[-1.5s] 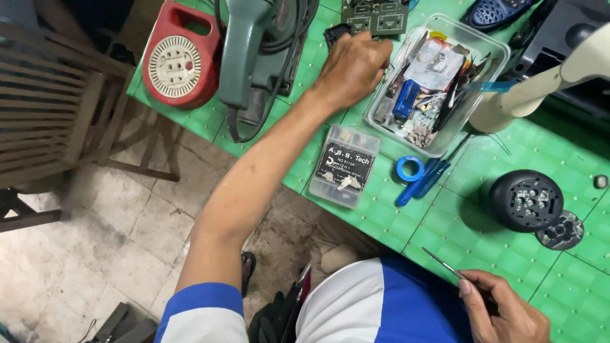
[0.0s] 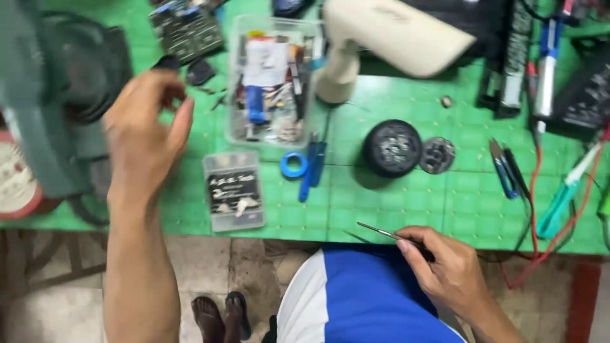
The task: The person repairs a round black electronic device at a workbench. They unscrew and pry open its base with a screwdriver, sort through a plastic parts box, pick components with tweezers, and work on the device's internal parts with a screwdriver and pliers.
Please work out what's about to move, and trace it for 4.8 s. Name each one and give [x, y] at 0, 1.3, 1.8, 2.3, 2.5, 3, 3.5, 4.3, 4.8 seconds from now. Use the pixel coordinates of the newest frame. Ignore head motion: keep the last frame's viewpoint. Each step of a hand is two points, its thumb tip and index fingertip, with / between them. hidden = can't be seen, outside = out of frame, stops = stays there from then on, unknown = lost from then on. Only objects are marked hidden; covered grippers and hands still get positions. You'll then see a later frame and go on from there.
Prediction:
round black electronic device: [392, 149] [392, 149] [392, 149] [392, 149] [392, 149] [392, 149] [392, 152] [395, 159] [396, 161]
thin metal precision screwdriver: [396, 236] [435, 212] [437, 213] [435, 214] [435, 213] [449, 198] [458, 188] [453, 186] [440, 183]
left hand: [187, 104]/[186, 90] [384, 201]/[378, 191] [386, 201]/[378, 189] [392, 201]/[386, 192] [392, 199]/[389, 192] [392, 188]/[364, 154] [402, 171]/[374, 128] [400, 178]/[380, 135] [401, 179]/[384, 136]
right hand: [401, 243]/[398, 234] [443, 217]/[441, 207] [446, 216]/[442, 210] [444, 217]/[439, 212] [444, 216]/[438, 211] [460, 202]/[455, 196] [470, 189]/[469, 185] [464, 187]/[461, 181] [452, 181]/[458, 183]

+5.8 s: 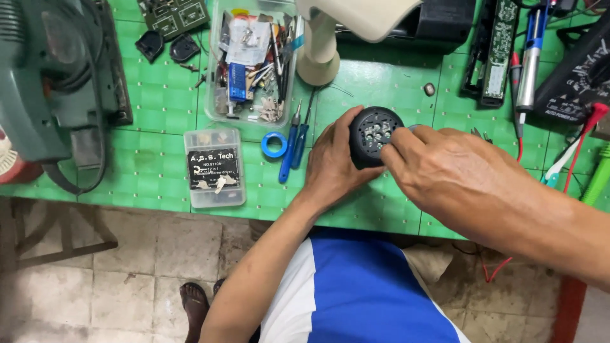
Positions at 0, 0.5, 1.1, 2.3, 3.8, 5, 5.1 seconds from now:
right hand: [422, 161]/[412, 171] [409, 149]/[416, 166] [413, 153]/[413, 162] [420, 148]/[411, 163] [404, 152]/[399, 164] [406, 153]/[404, 163] [411, 151]/[408, 163]

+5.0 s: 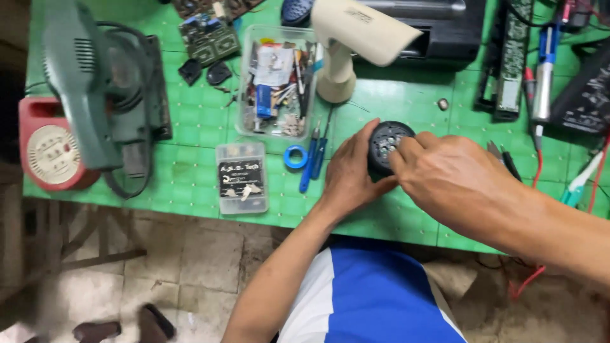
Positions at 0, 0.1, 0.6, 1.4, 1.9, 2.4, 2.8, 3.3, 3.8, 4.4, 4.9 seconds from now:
round black electronic device: [390, 148] [390, 147] [389, 146] [371, 141] [392, 153] [375, 151] [386, 148] stops
left hand: [399, 178]/[374, 122] [398, 177]/[374, 122] [400, 178]/[374, 121] [381, 176]/[355, 111] [404, 185]/[382, 126] [374, 172]/[362, 127] [382, 171]/[372, 126] stops
right hand: [415, 165]/[413, 174] [420, 163]/[417, 175] [425, 161]/[422, 174] [402, 145]/[410, 137] [427, 166]/[422, 163] [405, 171]/[400, 179] [413, 169]/[404, 179] [414, 170]/[403, 172] [407, 174]/[401, 180] [399, 168]/[404, 179] [403, 165]/[406, 178]

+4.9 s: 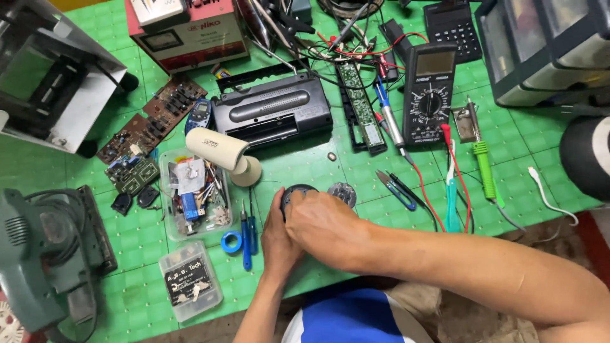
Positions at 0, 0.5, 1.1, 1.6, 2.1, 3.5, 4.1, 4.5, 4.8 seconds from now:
left hand: [305, 221]/[280, 187] [308, 223]/[281, 188] [309, 223]/[279, 187] [303, 219]/[281, 187] [305, 224]/[281, 188] [312, 226]/[279, 186] [320, 226]/[278, 187] [313, 220]/[286, 183] [323, 227]/[272, 177]
right hand: [303, 216]/[310, 225] [306, 214]/[311, 222] [300, 219]/[306, 227] [304, 219]/[311, 225] [303, 216]/[309, 223] [309, 210]/[321, 230] [391, 204]/[383, 193] [382, 204]/[380, 195] [355, 226]/[372, 184]

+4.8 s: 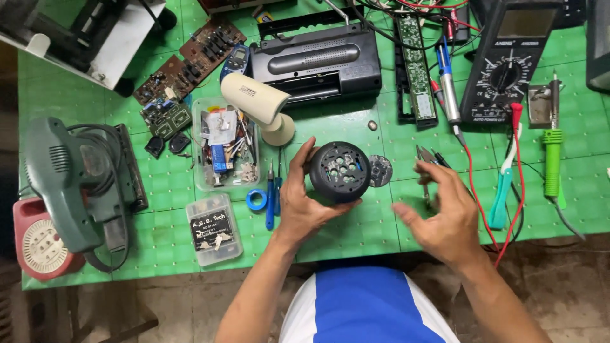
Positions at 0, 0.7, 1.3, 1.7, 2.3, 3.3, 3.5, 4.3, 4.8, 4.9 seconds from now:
round black electronic device: [339, 172] [354, 185] [341, 192] [320, 178] [323, 180] [325, 185] [326, 186] [332, 173] stops
thin metal precision screwdriver: [425, 189] [425, 189] [425, 189] [425, 189] [425, 189] [425, 189] [425, 189] [451, 167] [450, 182] [452, 183]
left hand: [358, 202]/[311, 140] [365, 206]/[333, 158] [357, 213]/[321, 167] [343, 201]/[301, 159] [347, 201]/[303, 158] [349, 209]/[306, 162] [350, 208]/[308, 163] [348, 199]/[318, 151] stops
right hand: [393, 206]/[421, 163] [344, 216]/[371, 153] [336, 224]/[360, 167] [454, 193]/[455, 186] [450, 185]/[448, 179] [477, 180]/[473, 173] [468, 179]/[467, 174] [454, 185]/[452, 173] [448, 182]/[440, 179] [447, 183]/[440, 179]

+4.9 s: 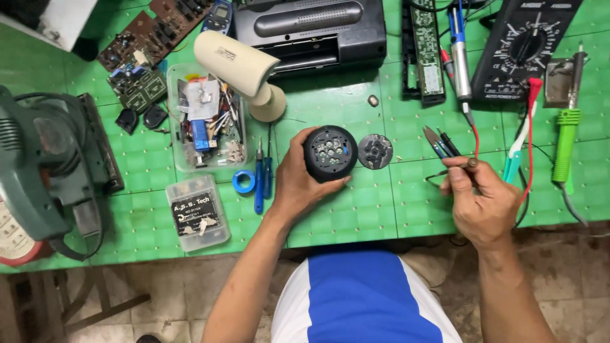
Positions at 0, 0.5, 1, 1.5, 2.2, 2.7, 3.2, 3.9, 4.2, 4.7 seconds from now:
thin metal precision screwdriver: [463, 167] [440, 161] [395, 135] stops
right hand: [455, 166]/[447, 161] [419, 162]/[423, 156] [374, 135]/[376, 135] [372, 135]/[375, 138] [370, 137]/[373, 139] [373, 137]/[377, 139] [371, 137]/[374, 139] stops

